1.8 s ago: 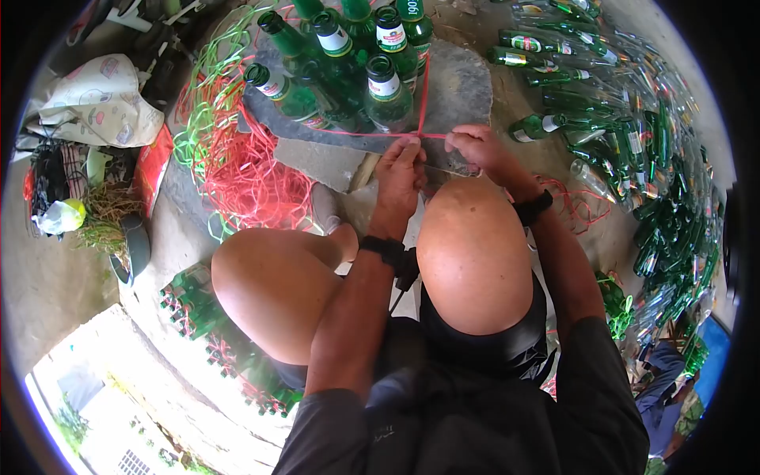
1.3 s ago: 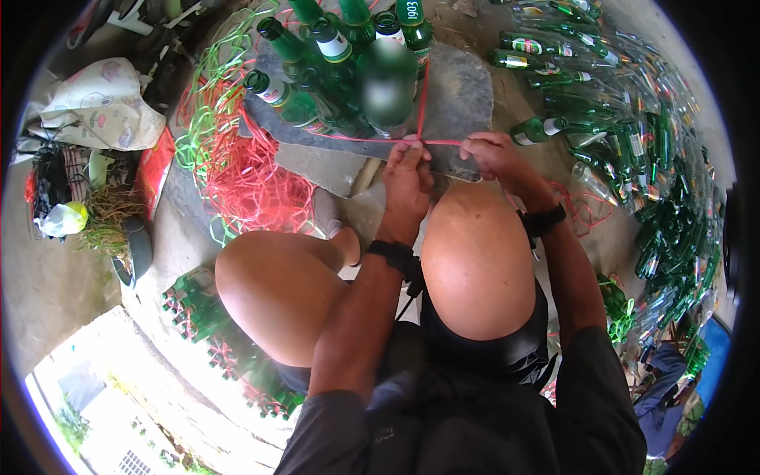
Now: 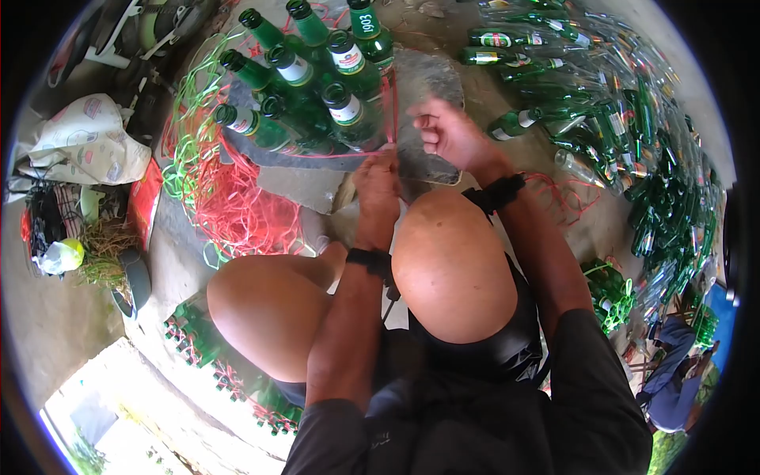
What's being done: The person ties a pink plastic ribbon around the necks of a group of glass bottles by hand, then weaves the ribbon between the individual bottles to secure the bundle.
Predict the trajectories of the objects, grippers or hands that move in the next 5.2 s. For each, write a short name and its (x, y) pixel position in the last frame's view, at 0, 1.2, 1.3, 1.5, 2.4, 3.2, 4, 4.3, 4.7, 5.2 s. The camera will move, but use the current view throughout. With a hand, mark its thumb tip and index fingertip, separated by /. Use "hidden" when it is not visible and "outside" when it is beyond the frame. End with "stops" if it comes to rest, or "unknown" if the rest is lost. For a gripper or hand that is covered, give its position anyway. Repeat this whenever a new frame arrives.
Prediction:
left hand: (390, 143)/(388, 159) (399, 149)/(402, 147) (390, 144)/(391, 146) (392, 141)/(390, 147) (374, 151)/(369, 159) (368, 151)/(367, 156) (368, 150)/(373, 158) (368, 150)/(371, 157) (369, 149)/(370, 156) (368, 146)/(368, 151)
right hand: (428, 96)/(414, 110) (406, 137)/(393, 132) (407, 137)/(395, 131) (408, 138)/(396, 131) (398, 146)/(396, 148) (393, 137)/(394, 140) (395, 136)/(400, 143) (395, 136)/(398, 142) (396, 136)/(400, 142) (394, 133)/(400, 135)

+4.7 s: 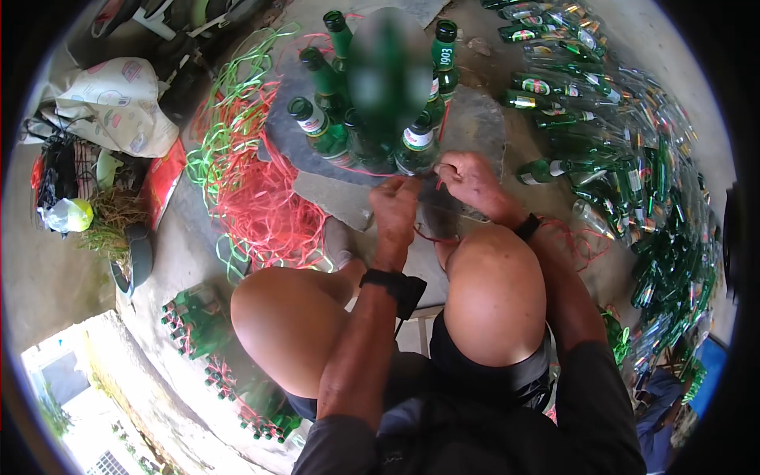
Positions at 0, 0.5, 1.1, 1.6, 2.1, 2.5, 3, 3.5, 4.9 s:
left hand: (417, 175)/(417, 182) (416, 172)/(414, 176) (416, 171)/(416, 176) (420, 174)/(419, 176) (425, 177)/(428, 182) (429, 178)/(432, 188) (432, 185)/(436, 192) (424, 187)/(432, 192) (425, 187)/(426, 178)
right hand: (444, 168)/(446, 174) (443, 164)/(447, 167) (445, 164)/(453, 171) (441, 187)/(442, 194) (433, 200)/(435, 209) (436, 183)/(433, 192) (430, 178)/(428, 186) stops

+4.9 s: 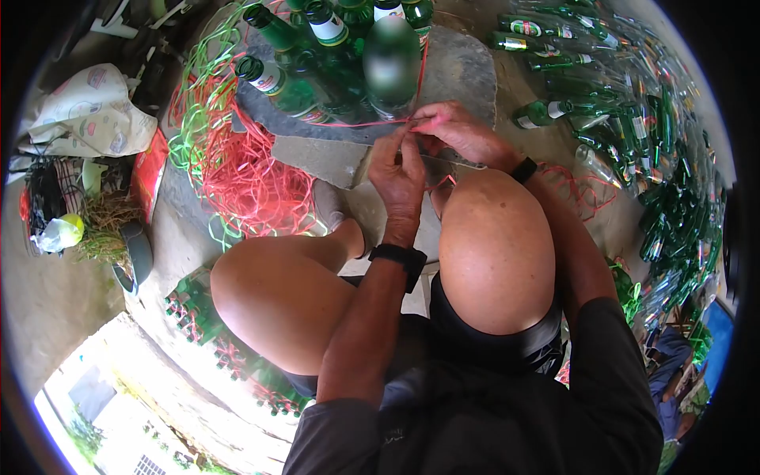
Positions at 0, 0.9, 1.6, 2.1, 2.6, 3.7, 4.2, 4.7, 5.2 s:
right hand: (418, 128)/(413, 136) (417, 126)/(418, 138) (421, 122)/(418, 122) (426, 126)/(418, 124) (421, 123)/(417, 133) (421, 111)/(418, 124) (423, 105)/(418, 117) stops

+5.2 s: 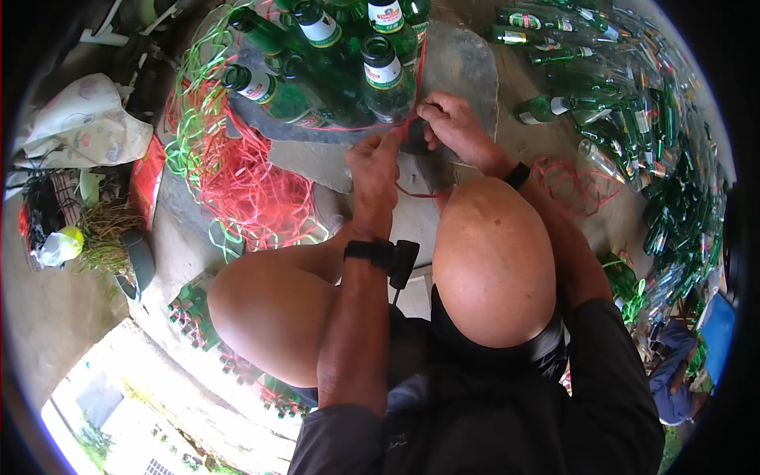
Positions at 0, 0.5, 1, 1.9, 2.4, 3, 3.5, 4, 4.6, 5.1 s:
bundle of green glass bottles: (332, 59) (332, 59) (332, 59) (321, 45) stops
left hand: (395, 128)/(401, 137) (386, 144)/(385, 140) (302, 103)/(290, 87) (327, 82)/(307, 60) (325, 89)/(306, 69) (318, 98)/(305, 76) (318, 100)/(304, 78) (318, 100)/(304, 78) (312, 106)/(302, 81) (314, 109)/(302, 83)
right hand: (421, 107)/(418, 116) (455, 104)/(452, 109) outside outside outside outside outside outside outside outside

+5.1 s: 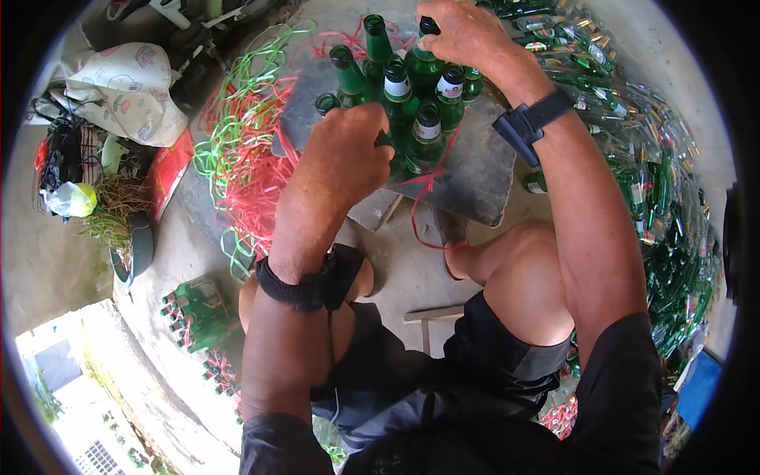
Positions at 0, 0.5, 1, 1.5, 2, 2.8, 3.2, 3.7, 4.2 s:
left hand: (385, 151)/(379, 127) (389, 152)/(381, 128) (384, 156)/(378, 133) (383, 155)/(378, 131) (387, 154)/(381, 131) (389, 154)/(381, 129) (399, 153)/(378, 126) (397, 152)/(370, 118) (403, 133)/(380, 66)
right hand: (430, 33)/(433, 23) (420, 37)/(432, 22) (423, 32)/(427, 8) (426, 34)/(426, 10) (388, 45)/(405, 27) (387, 92)/(394, 75) (387, 100)/(395, 84) (392, 105)/(396, 83) (417, 46)/(421, 39)

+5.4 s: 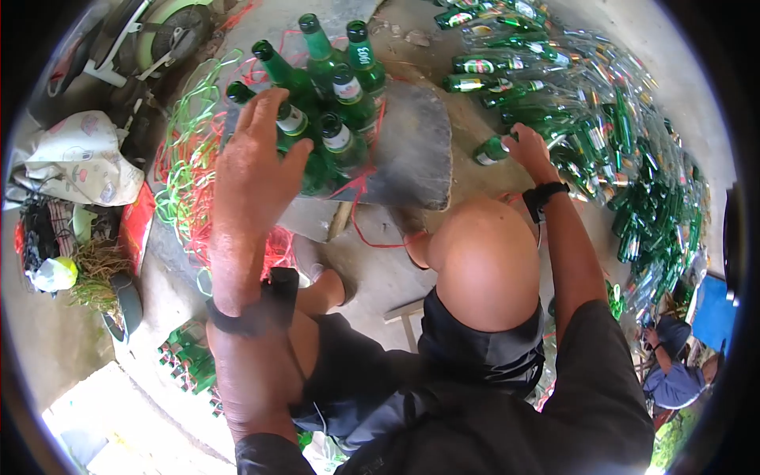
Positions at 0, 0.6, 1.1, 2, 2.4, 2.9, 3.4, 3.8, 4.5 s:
bundle of green glass bottles: (316, 115) (299, 113) (290, 118) (286, 120) (287, 120) (288, 119) (291, 120) (289, 121) (292, 115)
green glass bottle with white label: (494, 150) (526, 100) outside (259, 65) (282, 79) (301, 95) (309, 99) (304, 99) (296, 95)
left hand: (301, 142)/(283, 91) (303, 139)/(280, 92) (298, 139)/(278, 94) (297, 140)/(277, 95) (297, 141)/(277, 96) (300, 142)/(281, 95) (300, 140)/(282, 93) (299, 141)/(281, 92) (261, 104)/(231, 83)
right hand: (501, 140)/(512, 130) (564, 76)/(569, 78) unknown

